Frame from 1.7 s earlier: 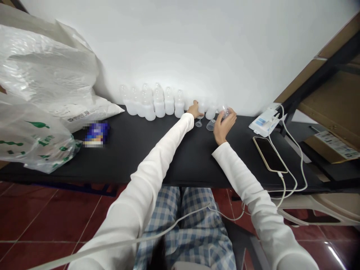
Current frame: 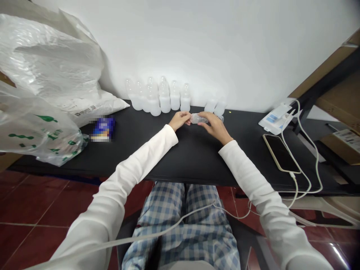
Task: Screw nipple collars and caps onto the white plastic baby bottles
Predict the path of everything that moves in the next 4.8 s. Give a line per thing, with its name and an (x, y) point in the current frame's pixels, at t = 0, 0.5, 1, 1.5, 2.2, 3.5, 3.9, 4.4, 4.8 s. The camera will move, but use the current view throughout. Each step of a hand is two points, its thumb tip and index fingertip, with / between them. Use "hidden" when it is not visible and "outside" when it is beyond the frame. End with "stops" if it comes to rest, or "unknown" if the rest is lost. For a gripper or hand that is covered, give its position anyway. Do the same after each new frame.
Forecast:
clear bottle cap: (202, 119) (223, 107) (219, 117) stops
translucent collar ring: (194, 119) (184, 114) (185, 115) (197, 115) (196, 119) (183, 111) (189, 122) stops
clear silicone nipple: (200, 119) (188, 115) (188, 115) (203, 118) (200, 121) (205, 120) stops
left hand: (192, 117)/(192, 119) (182, 108)/(182, 113) (185, 108)/(183, 113) (200, 116)/(194, 118) (200, 117)/(198, 116) (189, 117)/(185, 109) (190, 126)/(186, 119) (185, 112)/(182, 104) (190, 106)/(183, 103)
right hand: (197, 123)/(196, 117) (220, 109)/(223, 99) (214, 119)/(218, 114) (199, 122)/(200, 115) (199, 123)/(200, 124) (207, 124)/(207, 123) (205, 126)/(204, 123) (203, 124)/(203, 118) (207, 117)/(205, 115)

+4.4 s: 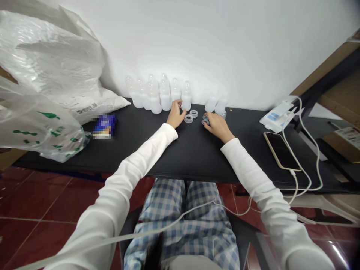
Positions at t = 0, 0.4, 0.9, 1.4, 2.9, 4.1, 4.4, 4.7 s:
white plastic baby bottle: (186, 100) (187, 99) (194, 113) (194, 118) (181, 113) (199, 98) (200, 102) (203, 103)
clear bottle cap: (187, 86) (187, 86) (204, 126) (212, 118) (203, 116) (235, 104) (233, 104) (228, 107)
translucent collar ring: (186, 93) (187, 93) (200, 121) (205, 118) (195, 115) (231, 103) (230, 103) (225, 107)
left hand: (186, 110)/(183, 102) (191, 104)/(183, 101) (191, 118)/(192, 107) (197, 124)/(197, 112) (176, 97)/(178, 106) (201, 100)/(196, 94) (203, 108)/(197, 98) (205, 109)/(201, 98)
right hand: (204, 122)/(204, 116) (208, 115)/(206, 113) (207, 114)/(205, 108) (217, 104)/(212, 115) (200, 120)/(198, 112) (226, 108)/(238, 97) (224, 108)/(235, 98) (220, 109)/(229, 99)

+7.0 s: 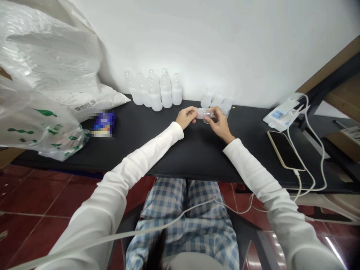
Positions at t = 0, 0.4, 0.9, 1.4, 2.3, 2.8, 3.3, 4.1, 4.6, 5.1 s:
clear bottle cap: (209, 114) (211, 116) (206, 114) (223, 105) (223, 108) stops
translucent collar ring: (201, 113) (204, 115) (199, 113) (190, 111) (197, 113) (201, 115) (200, 117) (196, 114) (195, 113) (179, 106)
clear silicone nipple: (207, 114) (206, 114) (204, 114) (196, 112) (202, 115) (207, 117) (204, 119) (200, 119) (199, 120) (207, 120)
left hand: (200, 112)/(196, 115) (204, 111)/(199, 115) (198, 108)/(194, 114) (192, 102)/(187, 110) unknown
right hand: (203, 117)/(206, 112) (206, 113)/(211, 119) (202, 119)/(200, 112) (221, 108)/(218, 103) (216, 111)/(223, 101) (204, 121)/(204, 117) (204, 119)/(204, 122) (200, 123)/(200, 116) (200, 122)/(198, 120) (204, 120)/(200, 115)

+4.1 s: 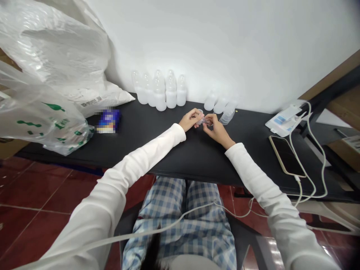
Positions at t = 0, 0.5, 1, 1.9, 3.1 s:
white plastic baby bottle: (160, 101) (160, 101) (160, 101) (160, 101) (199, 116)
translucent collar ring: (200, 116) (199, 115) (184, 107) (188, 111) (188, 111)
clear cap with nipple collar: (159, 85) (159, 85) (159, 85) (159, 85) (211, 125)
left hand: (207, 114)/(201, 116) (207, 113)/(201, 120) (184, 101)/(181, 105) (181, 106)/(180, 97) (193, 118)/(203, 113)
right hand: (203, 125)/(204, 118) (203, 124)/(202, 122) (207, 122)/(204, 117) (205, 125)/(201, 126) (215, 118)/(213, 113)

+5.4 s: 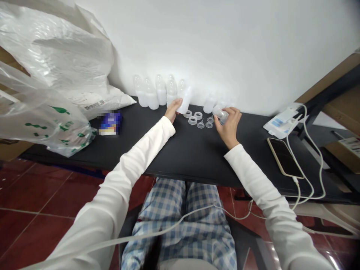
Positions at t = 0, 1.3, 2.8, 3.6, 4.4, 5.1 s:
white plastic baby bottle: (184, 100) (198, 103) (202, 105) stops
clear cap with nipple collar: (221, 114) (220, 115) (213, 119) (210, 119) stops
left hand: (182, 98)/(184, 100) (197, 107)/(194, 100) (208, 120)/(206, 121) (204, 116)/(200, 119) (204, 122)/(204, 120) (203, 123)/(201, 120)
right hand: (215, 116)/(220, 109) (214, 117)/(220, 109) (210, 118)/(214, 116) (205, 120)/(209, 118) (210, 117)/(214, 118) (207, 119)/(209, 115)

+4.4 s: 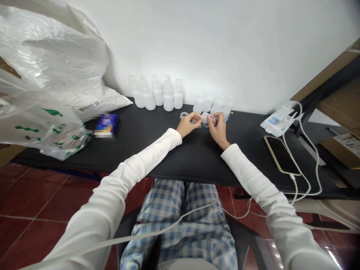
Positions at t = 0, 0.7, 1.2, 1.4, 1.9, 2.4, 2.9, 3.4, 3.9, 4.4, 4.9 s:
right hand: (207, 116)/(211, 117) (204, 118)/(206, 114) (203, 120)/(206, 114) (203, 119)/(206, 113) (204, 120)/(206, 114) (209, 116)/(211, 112) (204, 119)/(205, 116) (202, 120)/(205, 115) (200, 121)/(202, 115) (202, 121)/(203, 114) (211, 112)/(210, 116)

